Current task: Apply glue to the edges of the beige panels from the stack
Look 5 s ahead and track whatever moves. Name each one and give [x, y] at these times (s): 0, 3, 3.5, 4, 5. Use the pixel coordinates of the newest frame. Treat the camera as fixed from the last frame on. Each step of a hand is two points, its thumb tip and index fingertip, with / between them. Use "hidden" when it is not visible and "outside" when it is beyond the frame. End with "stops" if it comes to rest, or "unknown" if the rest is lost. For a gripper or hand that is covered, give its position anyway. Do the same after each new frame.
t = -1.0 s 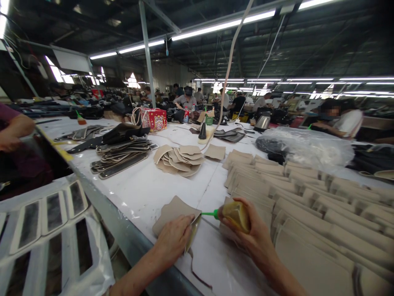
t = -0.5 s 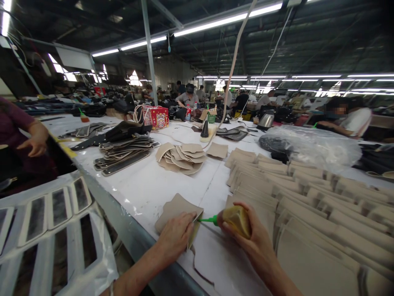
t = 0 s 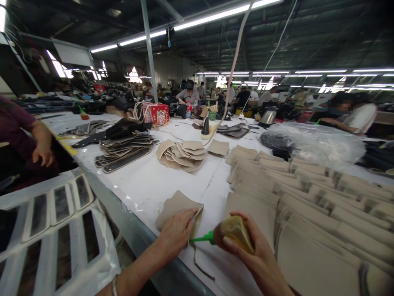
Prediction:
glue bottle with green nozzle: [233, 234] hidden hidden [293, 209] [280, 229]
beige panel: [179, 213] hidden hidden [259, 215] [259, 215]
beige panel: hidden [194, 148] [183, 146] [182, 218] [184, 215]
left hand: [192, 219]/[198, 212] [200, 150]/[197, 144] [181, 145]/[179, 141] [172, 214]/[171, 198] [191, 219]/[202, 210]

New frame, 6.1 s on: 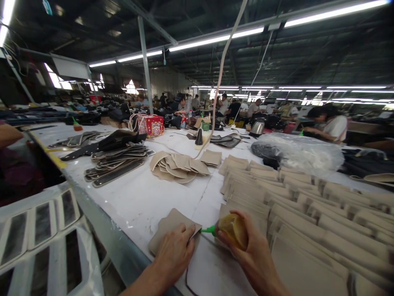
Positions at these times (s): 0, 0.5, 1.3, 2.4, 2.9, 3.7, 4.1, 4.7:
glue bottle with green nozzle: [231, 230] [234, 232] [233, 238] [233, 255] [231, 262] [231, 251] [233, 241] [236, 233]
right hand: [222, 228]/[230, 212] [224, 230]/[230, 214] [224, 240]/[230, 223] [225, 256]/[231, 235] [225, 262]/[230, 239] [223, 251]/[229, 231] [225, 244]/[230, 224] [227, 235]/[235, 218]

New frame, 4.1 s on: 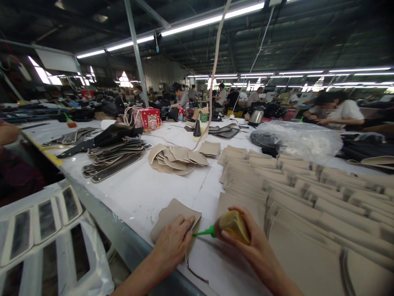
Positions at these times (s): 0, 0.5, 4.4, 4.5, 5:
glue bottle with green nozzle: [231, 227] [235, 219] [287, 223] [286, 227] [289, 237]
beige panel: [176, 221] [175, 221] [242, 214] stops
left hand: [190, 229]/[197, 219] [189, 229]/[197, 220] [178, 236]/[185, 225] [188, 241]/[189, 228] [182, 249]/[187, 240]
right hand: [224, 230]/[229, 211] [226, 222]/[234, 205] [289, 216]/[275, 209] [288, 218]/[272, 212] [292, 229]/[277, 220]

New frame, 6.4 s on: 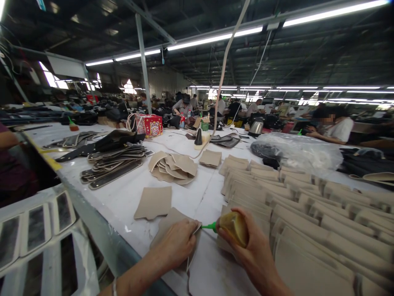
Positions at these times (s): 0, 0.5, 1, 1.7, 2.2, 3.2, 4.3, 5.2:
glue bottle with green nozzle: [233, 228] [235, 227] [236, 224] [236, 235] [235, 243] [234, 239] [236, 229] [236, 248]
right hand: [222, 226]/[231, 209] [225, 224]/[232, 210] [229, 220]/[235, 210] [228, 233]/[232, 218] [227, 241]/[232, 225] [225, 239]/[232, 222] [228, 230]/[234, 214] [229, 248]/[232, 230]

